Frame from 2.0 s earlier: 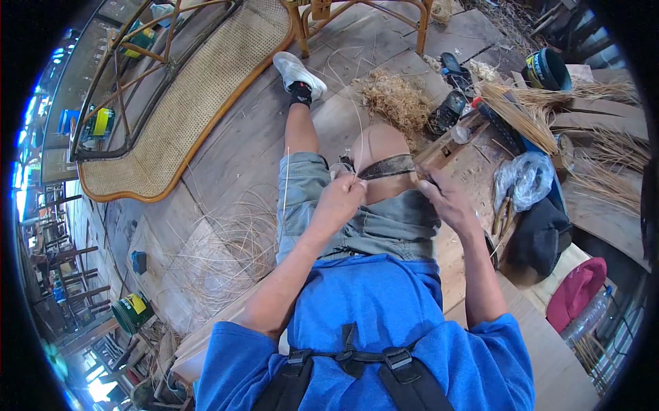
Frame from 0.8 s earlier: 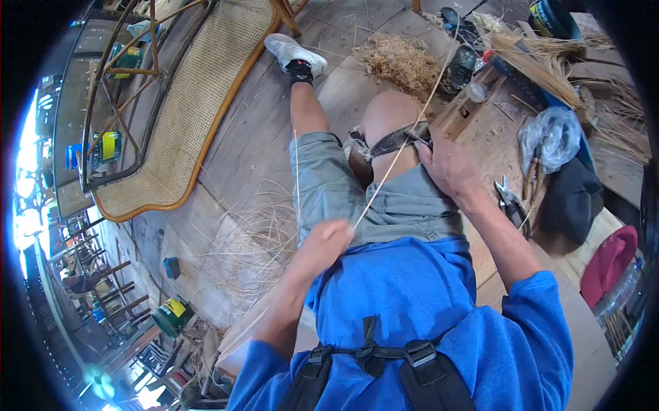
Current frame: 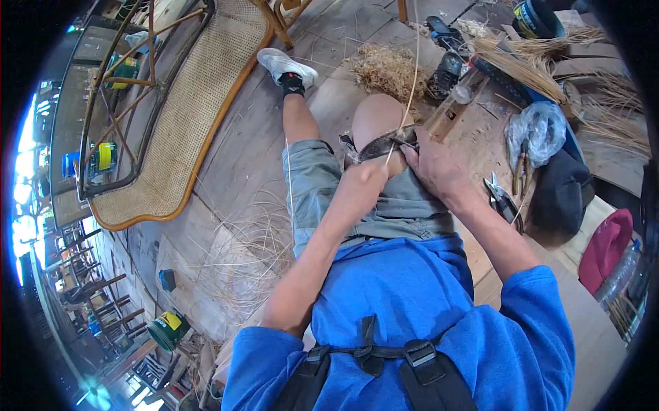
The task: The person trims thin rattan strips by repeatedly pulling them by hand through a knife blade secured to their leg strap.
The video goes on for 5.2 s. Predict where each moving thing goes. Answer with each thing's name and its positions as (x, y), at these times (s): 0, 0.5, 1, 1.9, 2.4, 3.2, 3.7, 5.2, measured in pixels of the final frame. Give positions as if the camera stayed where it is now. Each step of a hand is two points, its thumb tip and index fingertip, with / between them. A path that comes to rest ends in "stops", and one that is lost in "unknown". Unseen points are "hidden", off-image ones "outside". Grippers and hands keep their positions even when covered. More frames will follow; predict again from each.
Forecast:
dark-handled knife: (408, 143) (405, 139) (406, 140) (413, 137) (437, 125) (403, 139) (409, 143) (413, 137)
thin rattan strip: (404, 118) (372, 169) (404, 120) (381, 168) (407, 135) (363, 190) (405, 123) (393, 149)
left hand: (382, 171)/(376, 191) (308, 272)/(301, 272) (372, 180)/(361, 195) (364, 190)/(362, 204) (389, 161)/(381, 180) (294, 311)/(287, 312) (393, 150)/(380, 161) (357, 210)/(345, 221)
right hand: (409, 148)/(420, 136) (406, 143)/(419, 136) (406, 146)/(420, 137) (415, 141)/(426, 134) (437, 132)/(445, 129) (405, 144)/(420, 141) (410, 147)/(424, 144) (415, 142)/(429, 143)

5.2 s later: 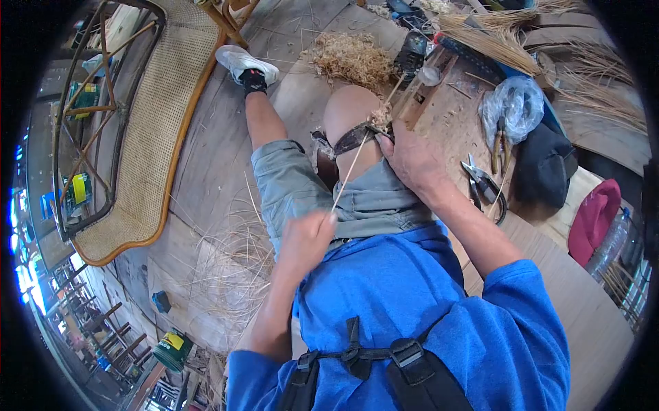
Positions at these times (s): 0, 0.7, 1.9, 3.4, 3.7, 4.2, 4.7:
dark-handled knife: (381, 133) (422, 168) (420, 125) (396, 125) (325, 217) (352, 182) (447, 106)
thin rattan strip: (360, 149) (335, 152) (349, 164) (198, 214) (215, 209) (258, 199) (337, 160)
left hand: (331, 220)/(320, 231) (322, 183)/(331, 186) (290, 236)/(297, 249) (206, 306)/(212, 309) (145, 210)/(156, 203) (295, 233)/(299, 225) (276, 224)/(278, 224)
right hand: (384, 138)/(399, 136) (410, 146)/(404, 157) (410, 87)/(395, 92) (387, 128)/(392, 120) (297, 190)/(296, 201) (327, 140)/(329, 146) (446, 62)/(441, 70)

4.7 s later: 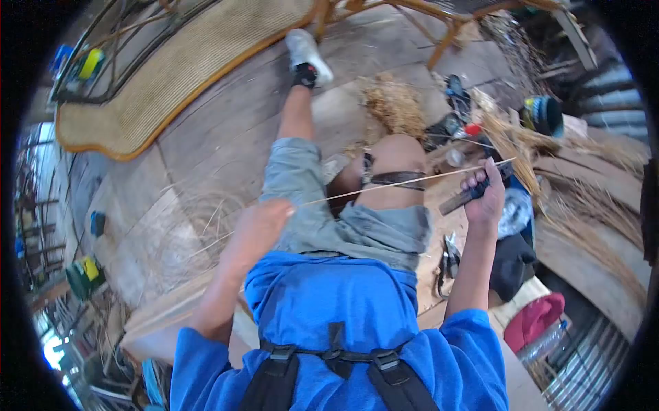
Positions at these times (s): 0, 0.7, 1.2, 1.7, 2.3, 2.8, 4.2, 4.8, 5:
dark-handled knife: (474, 190) (394, 266) (391, 270) (373, 265) (375, 260) (353, 272) (389, 266) (439, 233) (443, 222)
thin rattan strip: (381, 187) (405, 199) (397, 201) (375, 220) (365, 216) (383, 217) (411, 214) (327, 252) (302, 254)
left hand: (294, 212)/(292, 213) (357, 231)/(356, 232) (351, 234)/(349, 232) (289, 282)/(290, 283) (230, 278)/(228, 269) (320, 263)/(319, 261) (341, 255)/(330, 260) (225, 296)/(210, 306) (214, 302)/(201, 314)
right hand: (490, 161)/(483, 164) (380, 226)/(372, 220) (367, 232)/(365, 228) (354, 241)/(354, 242) (356, 230)/(356, 230) (339, 253)/(341, 254) (373, 238)/(372, 240) (430, 206)/(425, 208) (436, 185)/(433, 189)

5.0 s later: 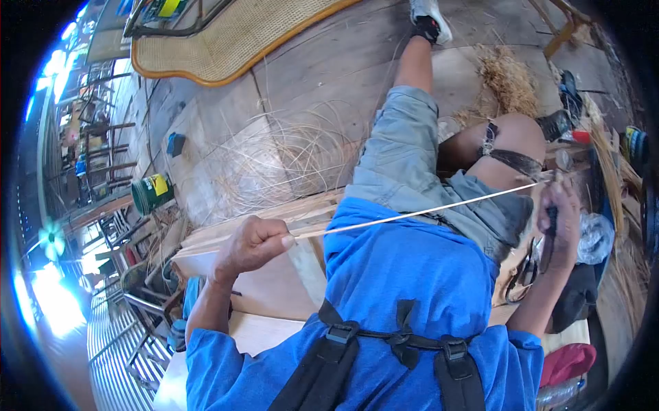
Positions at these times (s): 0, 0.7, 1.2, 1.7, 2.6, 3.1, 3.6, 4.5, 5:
dark-handled knife: (550, 226) (540, 196) (533, 179) (531, 177) (541, 183) (532, 181) (532, 181) (545, 180) (545, 182)
thin rattan strip: (412, 214) (548, 167) (514, 179) (524, 192) (545, 188) (547, 172) (424, 198) (267, 142) hidden
left hand: (293, 243)/(273, 252) (512, 180)/(496, 180) (453, 198)/(435, 201) (488, 206)/(480, 180) (524, 200)/(502, 205) (525, 185)/(508, 185) (389, 218)/(366, 228) (284, 188)/(285, 189) (366, 173)/(368, 173)
right hand: (555, 184)/(549, 187) (568, 194)/(559, 204) (532, 184)/(536, 189) (528, 185)/(533, 182) (538, 187)/(540, 191) (530, 187)/(535, 191) (530, 186)/(531, 190) (542, 183)/(547, 178) (540, 184)/(546, 180)

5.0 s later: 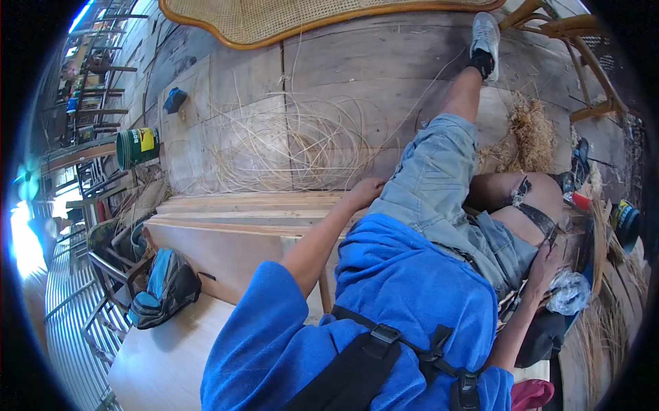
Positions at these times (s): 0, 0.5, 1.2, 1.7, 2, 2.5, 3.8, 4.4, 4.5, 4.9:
dark-handled knife: (551, 240) (549, 260) (552, 258) (555, 257) (560, 256) (601, 305) (545, 239) (544, 237) (545, 237) (556, 256)
thin rattan strip: (420, 101) (434, 123) (523, 210) (517, 196) (514, 209) (529, 215) (544, 224) (483, 169) (493, 174) (549, 206)
left hand: (388, 187)/(387, 187) (417, 164)/(421, 169) (504, 232)/(495, 235) (524, 216)/(515, 224) (508, 217)/(497, 222) (386, 145)/(379, 148) (525, 244)/(509, 243) (421, 226)/(420, 204) (453, 221)/(453, 200) (539, 233)/(529, 228)
right hand: (548, 242)/(551, 239) (567, 237)/(555, 233) (583, 224)/(576, 216) (576, 224)/(557, 222) (589, 234)/(572, 228) (620, 305)/(616, 293) (544, 245)/(548, 245) (544, 244)/(547, 243) (545, 244)/(547, 243) (556, 251)/(553, 249)

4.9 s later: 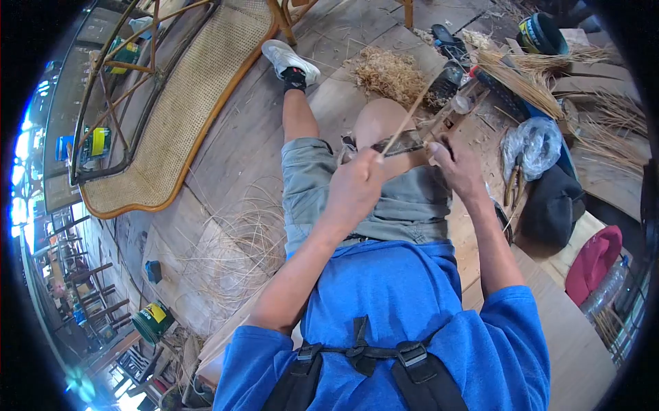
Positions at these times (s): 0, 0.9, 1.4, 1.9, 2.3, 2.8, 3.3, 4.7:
dark-handled knife: (443, 147) (416, 145) (434, 154) (503, 85) (435, 138) (410, 144) (409, 145) (431, 127)
thin rattan strip: (407, 118) (396, 153) (413, 163) (421, 136) (420, 129) (372, 177) (417, 122) (390, 159)
left hand: (375, 160)/(372, 164) (377, 182)/(372, 189) (392, 180)/(388, 188) (390, 175)/(379, 185) (402, 150)/(396, 169) (307, 259)/(297, 274) (386, 155)/(377, 166) (355, 203)/(346, 223)
right hand: (431, 146)/(439, 144) (418, 149)/(428, 150) (421, 139)/(422, 154) (501, 72)/(499, 94) (433, 141)/(439, 149) (410, 148)/(425, 150) (408, 148)/(423, 149) (429, 130)/(433, 136)

